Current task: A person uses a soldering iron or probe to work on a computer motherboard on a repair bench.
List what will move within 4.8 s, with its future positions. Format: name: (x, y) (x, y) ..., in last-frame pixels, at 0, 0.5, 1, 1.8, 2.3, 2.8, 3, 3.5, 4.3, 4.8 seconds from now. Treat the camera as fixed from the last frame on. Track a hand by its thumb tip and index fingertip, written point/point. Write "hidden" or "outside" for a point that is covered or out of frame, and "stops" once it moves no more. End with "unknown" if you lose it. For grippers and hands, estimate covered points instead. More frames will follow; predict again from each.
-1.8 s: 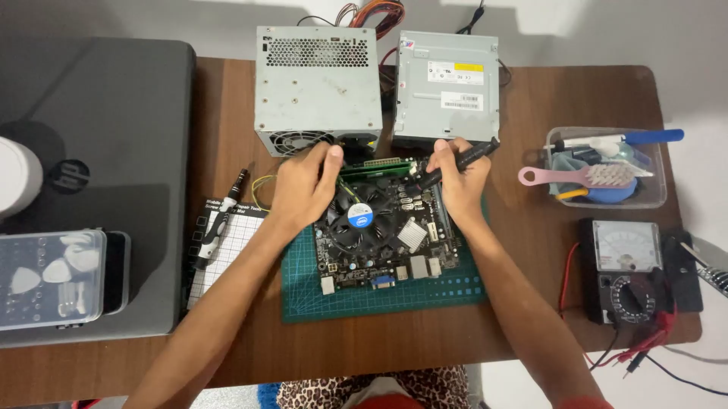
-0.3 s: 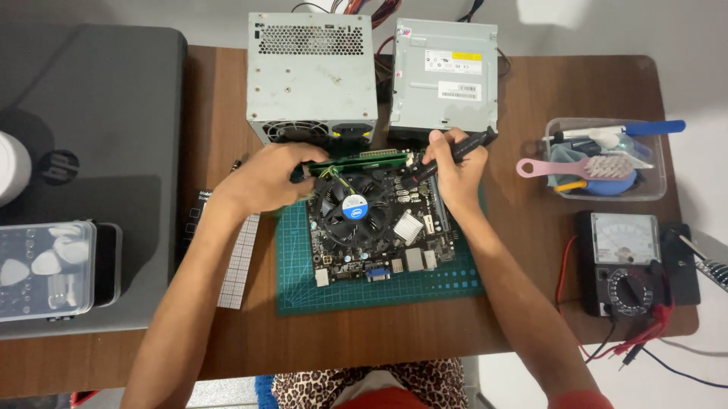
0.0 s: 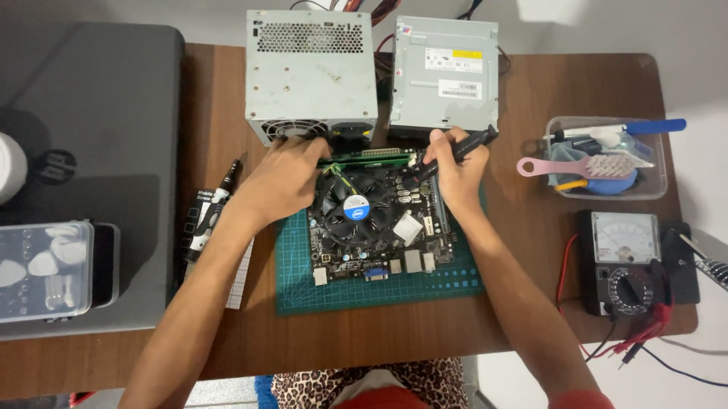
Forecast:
black pen-shaped cleaning brush: (453, 156) (452, 157) (455, 156) (460, 157) (474, 152) (469, 157) (470, 156) (460, 148) (459, 150) (465, 148)
left hand: (313, 170)/(328, 156) (322, 166)/(334, 153) (317, 179)/(318, 157) (322, 163)/(322, 153) (330, 165)/(332, 151) (334, 174)/(336, 173) (330, 163)/(332, 174) (310, 130)/(339, 150) (310, 139)/(334, 155) (330, 147)/(339, 152)
right hand: (435, 129)/(431, 159) (438, 128)/(434, 158) (437, 129)/(434, 159) (448, 127)/(443, 160) (470, 127)/(456, 149) (465, 133)/(452, 151) (474, 129)/(452, 150) (451, 125)/(446, 143) (445, 124)/(441, 145) (454, 122)/(447, 144)

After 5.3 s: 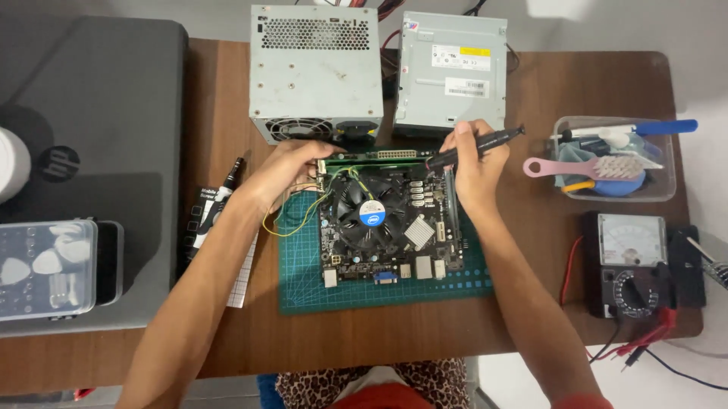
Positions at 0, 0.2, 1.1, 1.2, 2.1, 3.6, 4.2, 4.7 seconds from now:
black pen-shaped cleaning brush: (470, 150) (473, 149) (473, 149) (472, 147) (474, 149) (411, 140) (404, 115) (390, 125)
left hand: (330, 151)/(333, 153) (329, 175)/(339, 155) (332, 166)/(355, 154) (331, 168)/(354, 157) (332, 170)/(356, 154) (336, 167)/(347, 155) (332, 169)/(337, 161) (332, 168)/(333, 162)
right hand: (461, 122)/(450, 149) (467, 120)/(455, 148) (464, 120)/(450, 149) (462, 118)/(449, 147) (469, 121)/(454, 147) (394, 120)/(405, 132) (370, 106)/(397, 127) (357, 127)/(373, 138)

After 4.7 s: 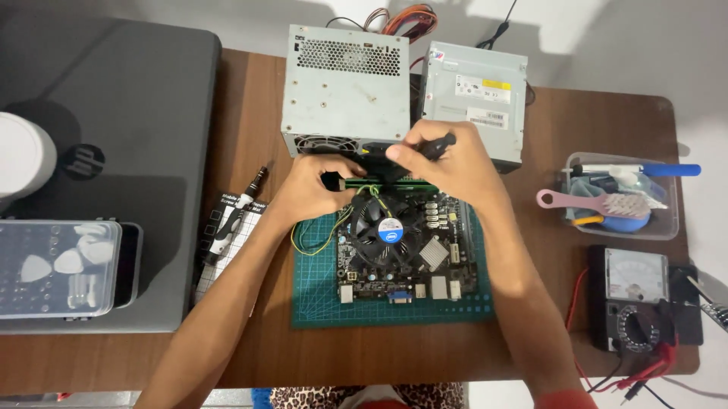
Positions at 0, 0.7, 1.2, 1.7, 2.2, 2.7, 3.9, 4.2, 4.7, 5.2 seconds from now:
black pen-shaped cleaning brush: (423, 152) (426, 160) (433, 158) (443, 151) (434, 155) (450, 161) (453, 183) (453, 185) (444, 178) (456, 172)
right hand: (391, 152)/(405, 163) (392, 149)/(408, 169) (401, 156)/(415, 178) (417, 129)/(429, 157) (406, 134)/(418, 157) (417, 167)/(447, 187) (434, 199)/(428, 194) (436, 204)/(428, 197) (421, 179)/(425, 181) (430, 174)/(432, 175)

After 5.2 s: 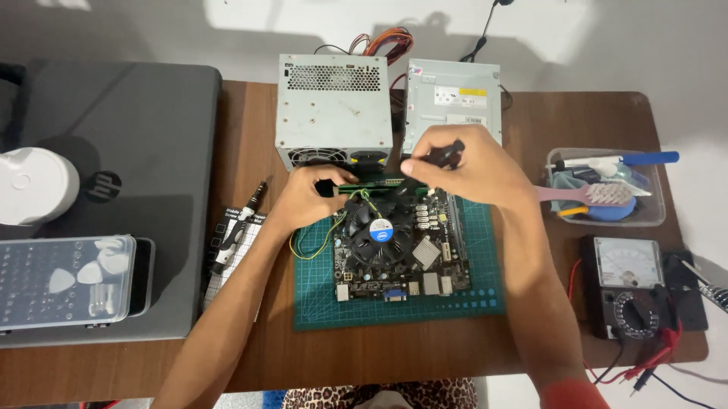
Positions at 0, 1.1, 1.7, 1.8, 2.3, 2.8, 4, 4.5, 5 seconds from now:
black pen-shaped cleaning brush: (431, 168) (422, 170) (418, 172) (419, 173) (421, 170) (412, 168) (410, 171) (411, 170) (428, 185)
right hand: (408, 171)/(410, 173) (396, 169)/(405, 178) (389, 169)/(409, 186) (389, 170)/(411, 186) (393, 161)/(409, 177) (383, 159)/(404, 174) (381, 168)/(396, 180) (382, 169)/(398, 182) (403, 198)/(414, 208)

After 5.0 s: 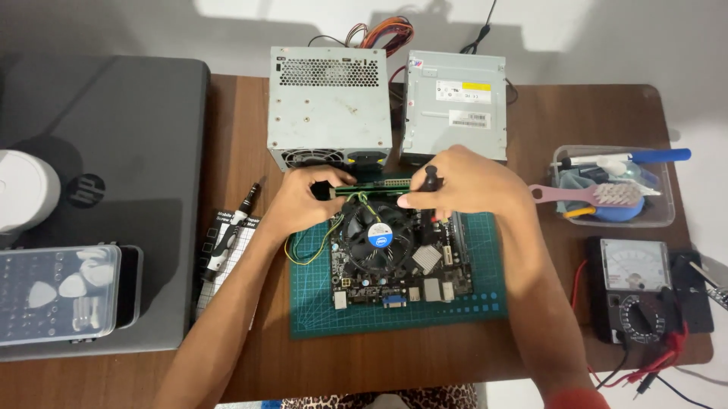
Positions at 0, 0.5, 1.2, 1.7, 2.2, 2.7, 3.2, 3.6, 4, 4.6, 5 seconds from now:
black pen-shaped cleaning brush: (429, 190) (434, 169) (408, 184) (411, 180) (414, 176) (430, 174) (410, 182) (431, 172) (440, 182) (440, 194) (440, 183)
right hand: (403, 203)/(415, 213) (409, 164)/(418, 179) (383, 190)/(393, 204) (387, 189)/(394, 199) (387, 181)/(399, 192) (402, 171)/(418, 189) (379, 182)/(394, 199) (408, 148)/(419, 176) (423, 192)/(433, 165) (433, 200)/(437, 201) (429, 190)/(427, 183)

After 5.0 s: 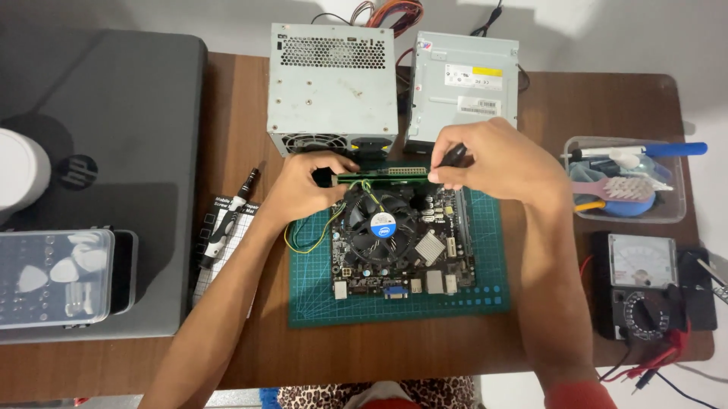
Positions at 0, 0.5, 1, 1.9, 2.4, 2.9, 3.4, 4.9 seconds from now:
black pen-shaped cleaning brush: (447, 170) (454, 188) (464, 190) (470, 183) (475, 188) (485, 186) (489, 189) (481, 191)
right hand: (436, 177)/(434, 169) (445, 163)/(450, 177) (434, 185)/(452, 185) (481, 150)/(463, 177) (501, 146)/(480, 178) (512, 142)/(492, 177) (505, 146)/(489, 182) (490, 148)/(482, 183)

